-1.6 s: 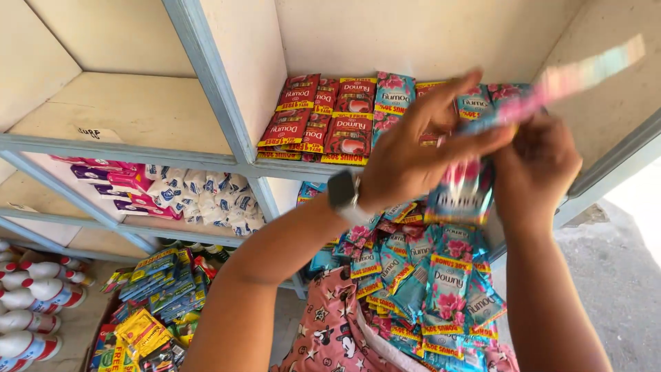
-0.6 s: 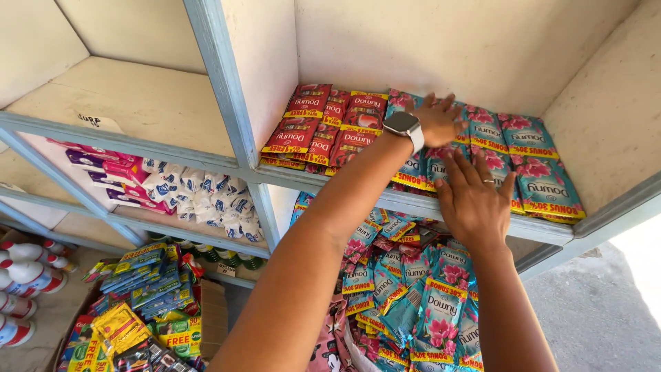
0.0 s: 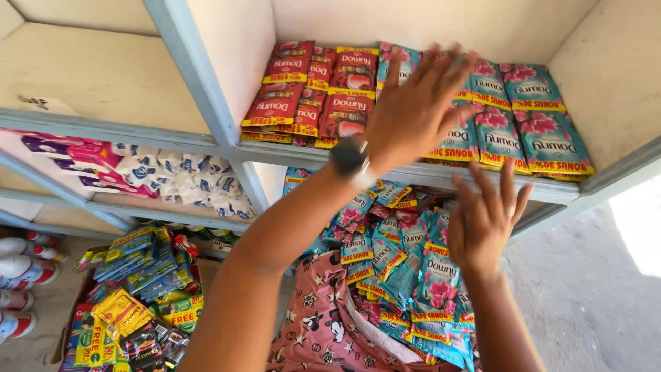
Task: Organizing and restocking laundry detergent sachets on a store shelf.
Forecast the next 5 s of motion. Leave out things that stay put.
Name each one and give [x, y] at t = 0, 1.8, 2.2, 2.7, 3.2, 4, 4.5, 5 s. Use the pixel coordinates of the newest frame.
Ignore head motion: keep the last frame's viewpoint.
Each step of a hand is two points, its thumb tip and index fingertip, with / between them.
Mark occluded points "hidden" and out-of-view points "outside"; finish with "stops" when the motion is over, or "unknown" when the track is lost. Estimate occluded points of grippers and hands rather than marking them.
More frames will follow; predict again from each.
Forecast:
teal Downy sachet strip: hidden [390, 352] [338, 295] [345, 301] [374, 362] [379, 303] [367, 348] [372, 365]
left hand: [469, 111]/[471, 55] [360, 298]/[363, 286] [310, 238]/[327, 237] [302, 245]/[294, 230] [385, 349]/[379, 346] [363, 278]/[365, 285] [362, 301]/[375, 300] [366, 332]/[357, 327]
right hand: [462, 205]/[455, 177] [419, 349]/[403, 330] [388, 357]/[383, 340] [390, 365]/[391, 371] [387, 345]/[392, 342] [428, 308]/[413, 304] [379, 320]/[375, 321] [374, 341]/[377, 343]

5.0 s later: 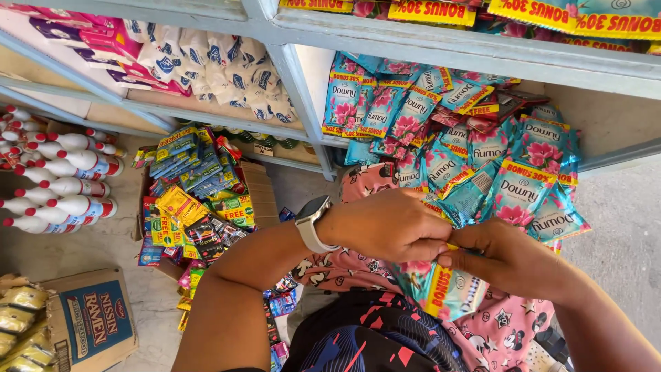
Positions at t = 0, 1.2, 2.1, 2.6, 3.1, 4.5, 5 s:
teal Downy sachet strip: [441, 286] [449, 300] [446, 282] [450, 275] [455, 257] [523, 245] [526, 165]
left hand: [440, 255]/[426, 247] [445, 285]/[433, 271] [431, 286]/[415, 252] [447, 281]/[422, 254] [444, 266]/[429, 238] [410, 77]/[383, 56] [449, 177]/[477, 171]
right hand: [443, 262]/[444, 263] [444, 294]/[456, 292] [449, 298]/[453, 288] [452, 272]/[468, 267] [454, 256]/[453, 248] [527, 217]/[518, 211] [570, 144]/[548, 114]

